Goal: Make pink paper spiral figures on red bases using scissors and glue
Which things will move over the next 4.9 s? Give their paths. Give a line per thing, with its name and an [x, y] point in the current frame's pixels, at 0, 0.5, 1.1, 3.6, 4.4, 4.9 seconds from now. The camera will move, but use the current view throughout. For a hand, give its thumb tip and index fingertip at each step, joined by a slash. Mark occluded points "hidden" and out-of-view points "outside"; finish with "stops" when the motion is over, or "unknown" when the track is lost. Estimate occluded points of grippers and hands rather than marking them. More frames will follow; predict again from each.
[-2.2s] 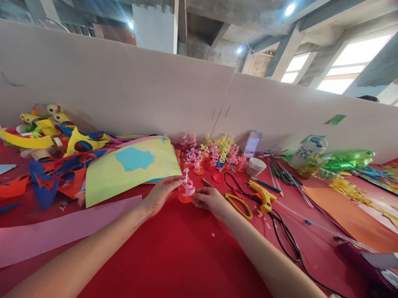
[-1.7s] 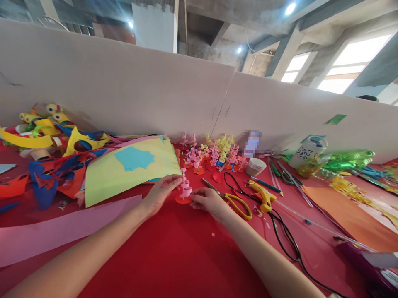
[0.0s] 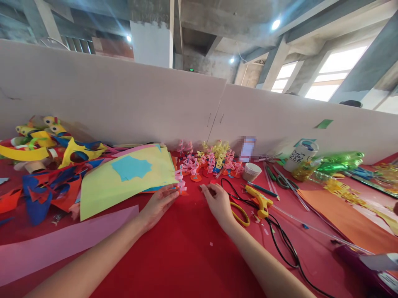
pink paper spiral figure on red base: [180, 180] [179, 179] [176, 177] hidden [173, 160] [172, 165]
left hand: [178, 192]/[177, 185] [176, 193]/[175, 184] [176, 193]/[175, 186] [171, 189]/[169, 199] [170, 184]/[167, 197] [185, 181]/[187, 178]
right hand: [203, 186]/[204, 194] [217, 176]/[216, 183] [194, 190]/[195, 192] unknown

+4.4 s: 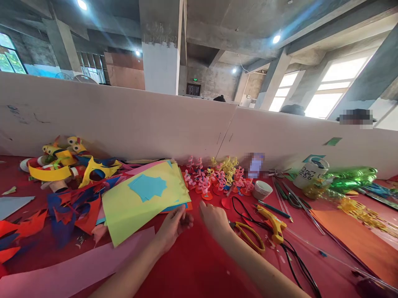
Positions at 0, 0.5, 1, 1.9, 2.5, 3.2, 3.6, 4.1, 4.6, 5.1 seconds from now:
pink paper spiral figure on red base: [188, 180] [186, 183] [187, 169] [185, 175] stops
long pink paper strip: [78, 271] [78, 271] [78, 271] [78, 271] [78, 271] [78, 271] [78, 271] [72, 274] [114, 278] [139, 269]
small red paper disc: [226, 204] [226, 204] [226, 204] [226, 204] [226, 204] [226, 204] [226, 204] [227, 202] [197, 231] [200, 227]
left hand: [187, 206]/[184, 219] [198, 199]/[200, 196] [191, 185]/[193, 184] [190, 195]/[197, 187] [189, 191]/[192, 188] outside [213, 274]/[224, 260] [153, 251]/[152, 231] [178, 276]/[179, 256] [187, 272]/[193, 254]
right hand: [205, 209]/[202, 209] [207, 224]/[206, 227] [221, 230]/[218, 234] [221, 231]/[221, 238] [222, 231]/[220, 235] [214, 230]/[198, 222] outside/[180, 280] [227, 206]/[226, 205] [205, 238]/[200, 239] [198, 266]/[196, 258]

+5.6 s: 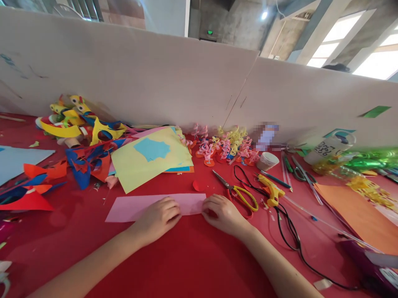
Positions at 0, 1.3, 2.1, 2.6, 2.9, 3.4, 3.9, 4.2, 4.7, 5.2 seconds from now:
long pink paper strip: [157, 207] [160, 201] [161, 199] [162, 199] [162, 203] stops
left hand: [181, 214]/[180, 220] [176, 210]/[183, 209] [178, 210]/[191, 211] [176, 210]/[191, 212] [179, 213]/[191, 215] [167, 220]/[166, 223] [162, 220]/[163, 219] [159, 218]/[164, 215] [161, 219]/[167, 228] [162, 220]/[172, 225]
right hand: [205, 211]/[202, 213] [206, 208]/[210, 212] [196, 220]/[189, 215] [211, 215]/[206, 218] [215, 199]/[208, 201] [194, 214]/[193, 216] [194, 215]/[193, 216] [196, 215]/[194, 216] [198, 223]/[177, 220] [201, 225]/[178, 221]

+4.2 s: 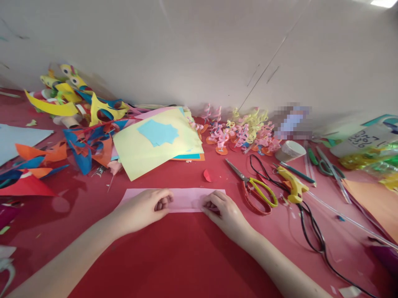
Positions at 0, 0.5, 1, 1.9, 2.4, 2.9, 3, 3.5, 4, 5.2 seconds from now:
long pink paper strip: [173, 200] [174, 199] [173, 200] [193, 208] [194, 209] stops
left hand: [167, 209]/[171, 205] [169, 210]/[176, 219] [169, 211]/[181, 216] [193, 219]/[191, 217] [167, 216]/[172, 213] [167, 214]/[172, 212] [166, 217]/[168, 215] [159, 217]/[160, 217] [152, 218]/[154, 215] [143, 222]/[146, 217]
right hand: [206, 207]/[204, 207] [208, 214]/[186, 211] [211, 217]/[187, 212] [195, 215]/[195, 216] [196, 214]/[197, 217] [197, 222]/[176, 224] [197, 223]/[175, 222] [193, 223]/[174, 219] [179, 228]/[167, 221] [170, 234]/[160, 222]

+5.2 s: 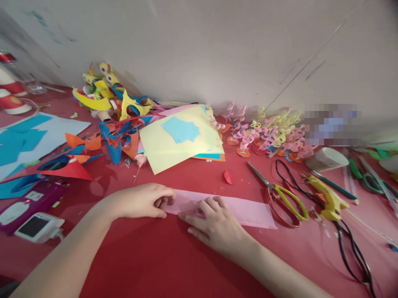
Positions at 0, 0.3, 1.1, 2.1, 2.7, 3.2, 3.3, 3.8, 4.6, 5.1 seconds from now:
long pink paper strip: [216, 209] [217, 209] [217, 209] [220, 209] [235, 190] [264, 205] [262, 204] [260, 201] [253, 194] [240, 168]
left hand: [165, 213]/[168, 208] [164, 213]/[167, 207] [159, 207]/[165, 204] [161, 199]/[172, 198] [186, 146]/[212, 165] [269, 182]/[260, 162] [270, 186]/[260, 162] [269, 190]/[255, 196] [257, 170]/[248, 180] [235, 150]/[227, 162]
right hand: [189, 228]/[180, 215] [189, 229]/[179, 215] [191, 227]/[182, 213] [194, 224]/[183, 212] [258, 188]/[252, 193] [307, 158]/[277, 164] [303, 161]/[279, 164] [317, 147]/[301, 157] [274, 159]/[264, 168] [261, 165]/[258, 179]

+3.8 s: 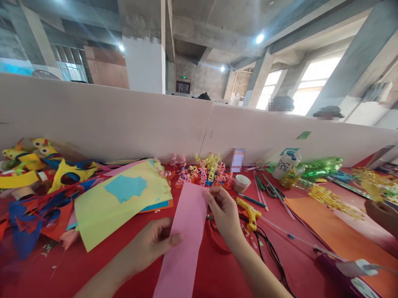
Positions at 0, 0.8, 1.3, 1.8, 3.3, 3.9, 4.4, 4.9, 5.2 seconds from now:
long pink paper strip: [183, 244] [181, 239] [171, 218] [159, 206] [136, 192] [124, 185] [133, 189] stops
scissors with red and yellow handles: [213, 230] [213, 230] [213, 230] [213, 230] hidden [197, 225] [196, 227] stops
left hand: [186, 232]/[185, 241] [179, 217]/[179, 227] [163, 206]/[162, 216] [164, 204]/[164, 208] [139, 188]/[133, 183] [125, 183]/[119, 182] [132, 186]/[127, 185] [134, 187]/[130, 185] [134, 187]/[130, 184]
right hand: [206, 191]/[208, 197] [190, 205]/[192, 212] [185, 211]/[189, 223] [185, 212]/[188, 223] unknown

